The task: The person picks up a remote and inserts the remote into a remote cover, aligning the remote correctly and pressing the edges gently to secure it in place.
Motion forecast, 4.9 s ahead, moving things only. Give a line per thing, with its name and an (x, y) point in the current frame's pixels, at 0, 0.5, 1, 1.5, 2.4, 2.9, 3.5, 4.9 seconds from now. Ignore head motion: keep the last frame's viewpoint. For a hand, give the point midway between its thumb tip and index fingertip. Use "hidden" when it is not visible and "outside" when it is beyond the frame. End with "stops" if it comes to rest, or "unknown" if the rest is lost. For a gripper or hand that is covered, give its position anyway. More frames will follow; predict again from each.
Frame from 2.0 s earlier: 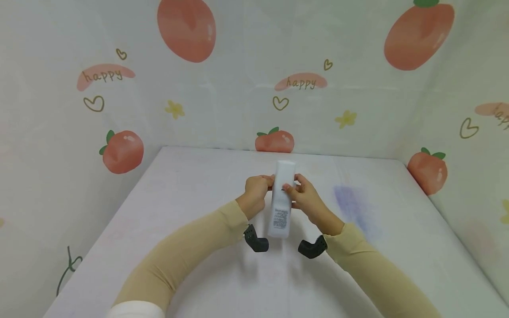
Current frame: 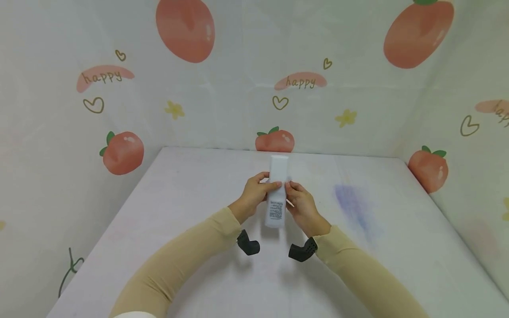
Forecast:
white remote in clear cover: (277, 192) (279, 195) (279, 194) (282, 193) (284, 192) (281, 194) (282, 197) (281, 207)
left hand: (277, 179) (279, 183) (279, 183) (275, 180) (277, 185) (273, 179) (271, 181) (279, 192)

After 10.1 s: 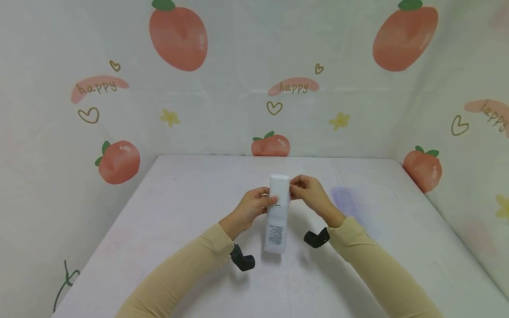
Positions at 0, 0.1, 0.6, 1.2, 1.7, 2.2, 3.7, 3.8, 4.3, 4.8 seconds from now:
left hand: (276, 197) (277, 199) (278, 206) (274, 199) (277, 197) (273, 195) (274, 182) stops
right hand: (287, 187) (289, 183) (292, 179) (287, 179) stops

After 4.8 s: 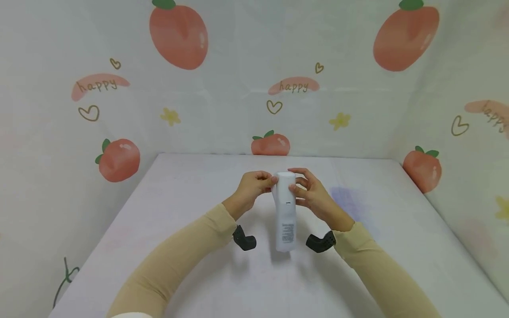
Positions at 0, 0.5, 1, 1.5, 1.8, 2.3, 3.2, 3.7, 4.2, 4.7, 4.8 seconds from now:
white remote in clear cover: (285, 211) (283, 211) (282, 213) (282, 213) (284, 213) (285, 209) (280, 198) (283, 197) (279, 189) (278, 197) (278, 195)
left hand: (274, 181) (270, 182) (269, 180) (270, 176) (274, 184) (276, 183) (275, 190) (275, 199) (270, 197) (266, 188) (266, 185)
right hand: (286, 179) (284, 180) (282, 181) (283, 180) (284, 182) (288, 179) (287, 188) (288, 190) (290, 183) (283, 195) (283, 193)

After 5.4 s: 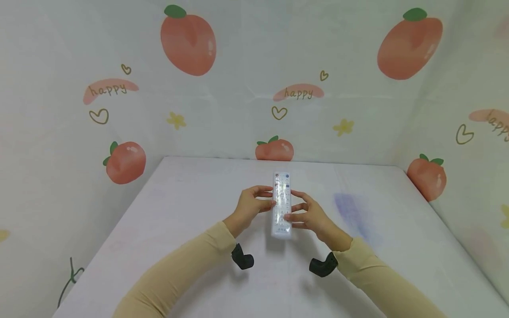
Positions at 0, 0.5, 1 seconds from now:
white remote in clear cover: (282, 205) (279, 219) (280, 223)
left hand: (272, 196) (271, 211) (272, 215)
right hand: (286, 204) (284, 218) (284, 223)

